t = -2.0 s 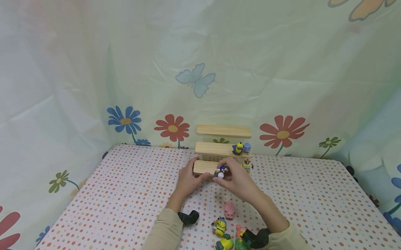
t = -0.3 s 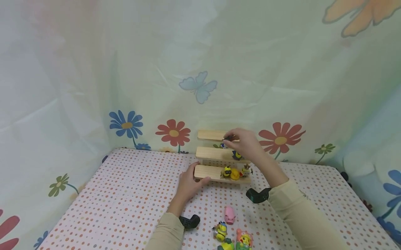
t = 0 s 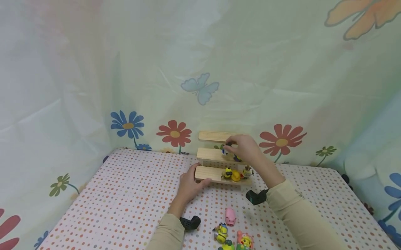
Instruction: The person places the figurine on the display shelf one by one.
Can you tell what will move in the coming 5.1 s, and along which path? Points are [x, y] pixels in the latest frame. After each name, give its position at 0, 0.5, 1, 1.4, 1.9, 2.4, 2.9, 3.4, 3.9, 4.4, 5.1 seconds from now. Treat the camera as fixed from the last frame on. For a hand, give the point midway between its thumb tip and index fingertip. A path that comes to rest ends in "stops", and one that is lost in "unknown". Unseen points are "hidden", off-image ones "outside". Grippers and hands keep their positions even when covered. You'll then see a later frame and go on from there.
yellow minion figurine in gray outfit: [221, 233] [221, 233] [221, 233] [221, 233] [221, 233] [221, 233] [219, 234] [221, 210] [237, 176] [245, 171] [257, 161]
right hand: [233, 147] [233, 150] [232, 149] [232, 148] [228, 180] [223, 235] [225, 238] [223, 212] [243, 177] [249, 170] [263, 158]

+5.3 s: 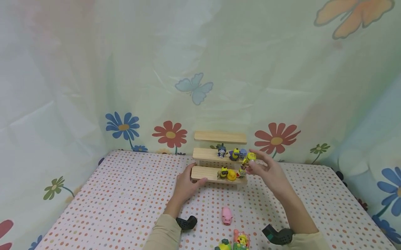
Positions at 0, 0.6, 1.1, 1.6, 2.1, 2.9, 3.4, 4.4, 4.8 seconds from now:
yellow minion figurine in gray outfit: [249, 159] [244, 131] [241, 132] stops
yellow minion figurine in green outfit: [224, 246] [224, 246] [224, 246] [224, 246] [224, 246] [224, 246] [221, 244] [217, 241] [225, 193]
right hand: [259, 155] [254, 128] [250, 128] [251, 129] [251, 129] [226, 205] unknown

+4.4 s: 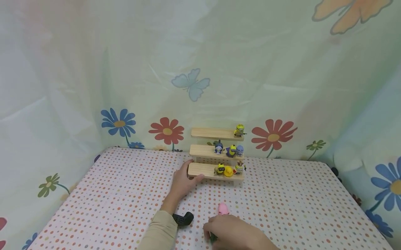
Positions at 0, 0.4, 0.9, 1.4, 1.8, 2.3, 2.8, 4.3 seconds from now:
yellow minion figurine in green outfit: [213, 237] [221, 190] [235, 172] [244, 166] [244, 172] [244, 170] [244, 157] [200, 128]
right hand: [218, 245] [226, 182] [237, 170] [248, 159] [251, 160] [247, 166] [249, 152] [207, 124]

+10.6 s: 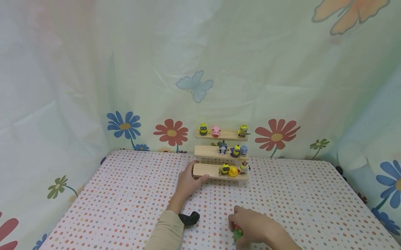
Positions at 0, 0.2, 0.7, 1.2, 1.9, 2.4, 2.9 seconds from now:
yellow and green figurine with pink hat: [239, 233] [238, 215] [241, 185] [246, 178] [236, 181] [233, 129] [230, 125]
right hand: [243, 239] [241, 220] [243, 180] [250, 170] [247, 172] [240, 129] [235, 123]

